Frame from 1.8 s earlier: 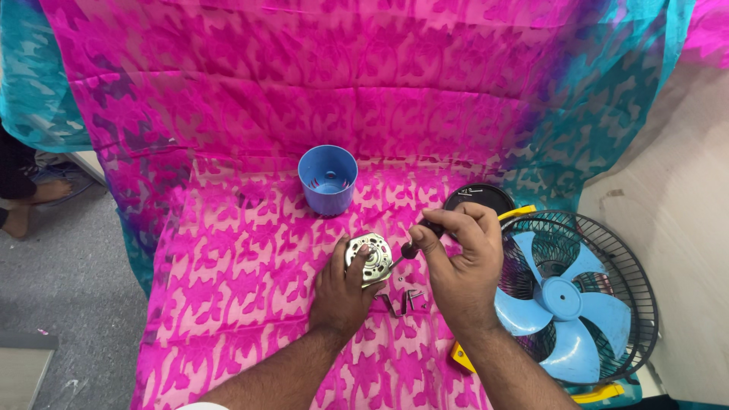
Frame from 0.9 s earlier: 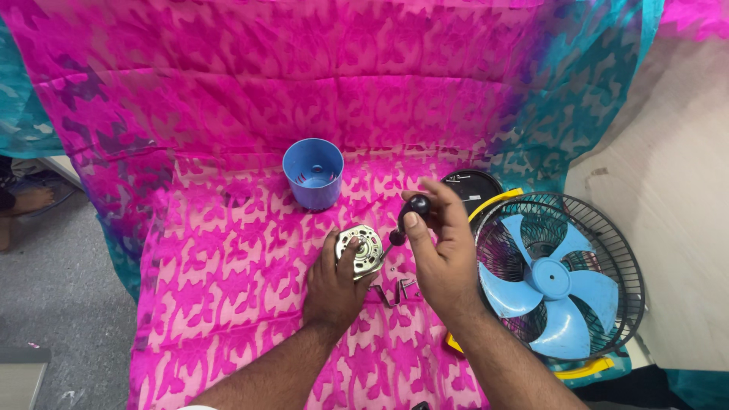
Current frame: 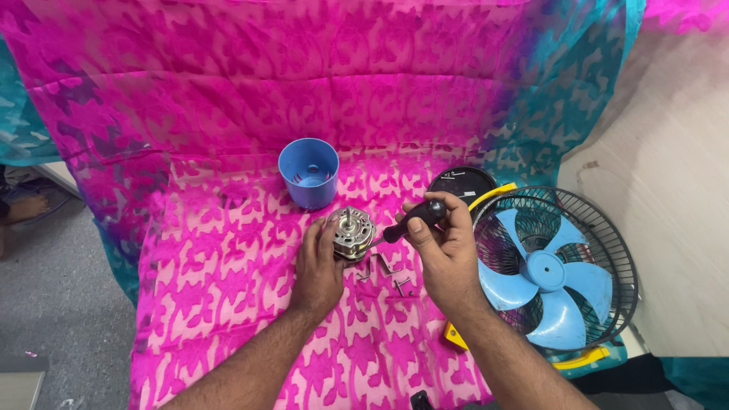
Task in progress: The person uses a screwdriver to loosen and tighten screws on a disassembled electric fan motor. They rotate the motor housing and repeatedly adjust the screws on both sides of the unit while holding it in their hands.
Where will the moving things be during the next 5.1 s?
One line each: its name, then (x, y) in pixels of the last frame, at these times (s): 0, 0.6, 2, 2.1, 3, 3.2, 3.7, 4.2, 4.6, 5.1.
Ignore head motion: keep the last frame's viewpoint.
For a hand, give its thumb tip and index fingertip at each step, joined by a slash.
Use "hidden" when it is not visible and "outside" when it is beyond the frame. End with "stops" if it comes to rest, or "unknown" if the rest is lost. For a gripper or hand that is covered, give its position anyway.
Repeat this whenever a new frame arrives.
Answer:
black-handled screwdriver: (407, 225) (394, 228) (385, 228) (385, 226) (383, 223) (380, 223) (366, 217) (367, 210) (359, 208) (361, 219)
left hand: (345, 263)/(332, 218) (354, 270)/(341, 221) (358, 261)/(342, 225) stops
right hand: (416, 223)/(427, 198) (404, 224)/(414, 198) (390, 226)/(404, 198) (391, 225)/(405, 197) (385, 221)/(400, 191) (382, 221)/(402, 187) (377, 208)/(379, 184) (350, 193)/(366, 179) (345, 201)/(345, 183) (351, 203)/(360, 195)

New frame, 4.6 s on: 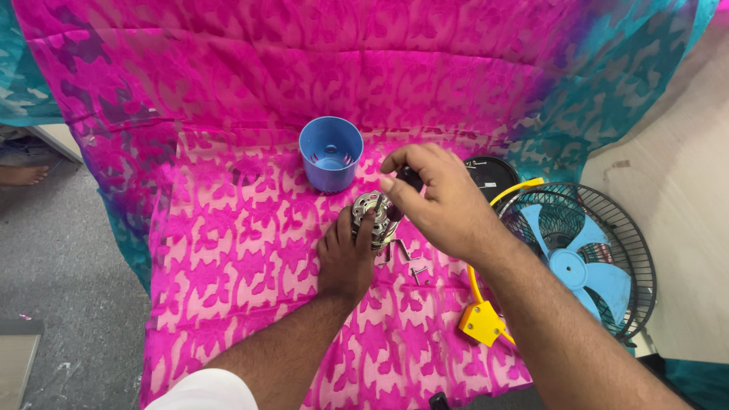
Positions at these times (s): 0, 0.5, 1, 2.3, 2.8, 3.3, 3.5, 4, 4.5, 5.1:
black-handled screwdriver: (402, 194) (401, 206) (412, 189) (394, 188) (408, 194) (415, 190) stops
right hand: (389, 184)/(387, 165) (394, 188)/(401, 179) (396, 192)/(403, 163) (387, 195)/(388, 156) (411, 189)/(415, 156) (409, 186)/(415, 168) (418, 185)/(426, 157) (417, 188)/(419, 164) (406, 188)/(416, 170) (417, 188)/(427, 164)

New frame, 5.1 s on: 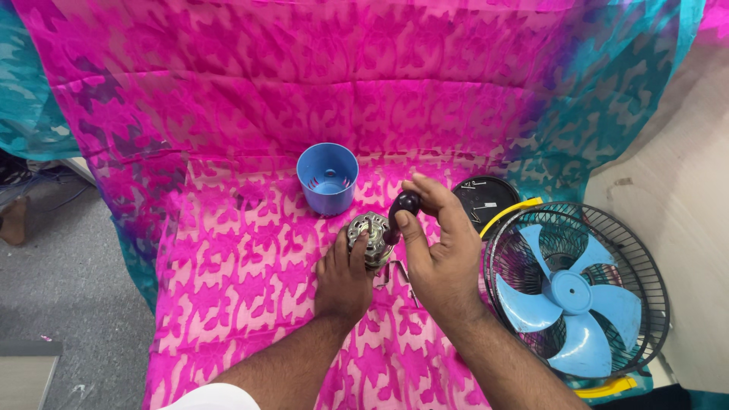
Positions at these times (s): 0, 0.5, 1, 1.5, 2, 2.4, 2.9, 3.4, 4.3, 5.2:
right hand: (399, 214)/(408, 190) (409, 217)/(411, 197) (395, 218)/(402, 195) (401, 215)/(412, 194) (410, 221)/(410, 197) (415, 221)/(419, 189) (397, 223)/(408, 204) (395, 220)/(406, 195) (406, 219)/(411, 192) (403, 214)/(413, 188)

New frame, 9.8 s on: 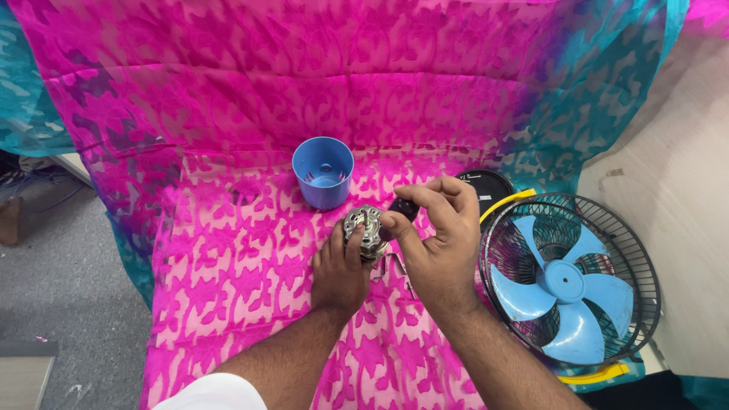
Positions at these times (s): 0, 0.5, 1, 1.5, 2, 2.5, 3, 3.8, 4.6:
right hand: (387, 212)/(402, 188) (398, 205)/(409, 181) (410, 207)/(415, 175) (401, 209)/(409, 185) (400, 208)/(411, 182) (404, 206)/(405, 178) (393, 210)/(405, 182) (393, 214)/(400, 184) (401, 212)/(413, 176)

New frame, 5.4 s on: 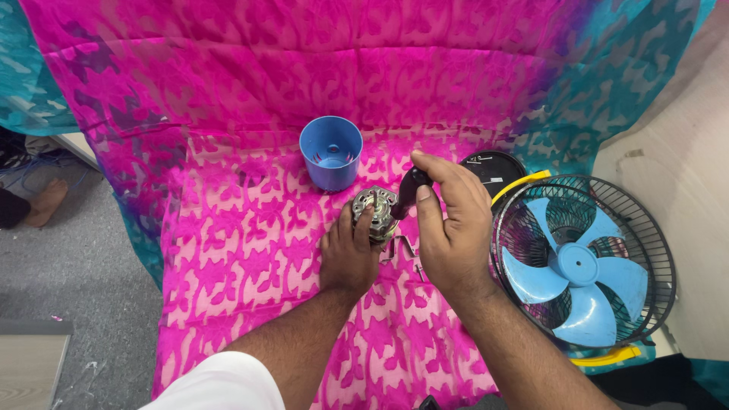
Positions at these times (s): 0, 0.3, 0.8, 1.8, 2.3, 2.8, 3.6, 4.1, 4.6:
black-handled screwdriver: (407, 194) (409, 189) (406, 189) (397, 189) (398, 186) (405, 209) (397, 211) (404, 209) (411, 206)
right hand: (413, 191)/(418, 160) (416, 188)/(428, 149) (398, 187)/(408, 160) (402, 186)/(398, 157) (377, 196)/(386, 170) (402, 192)/(419, 171) (401, 208)/(404, 184) (379, 205)/(402, 186) (406, 214)/(411, 190)

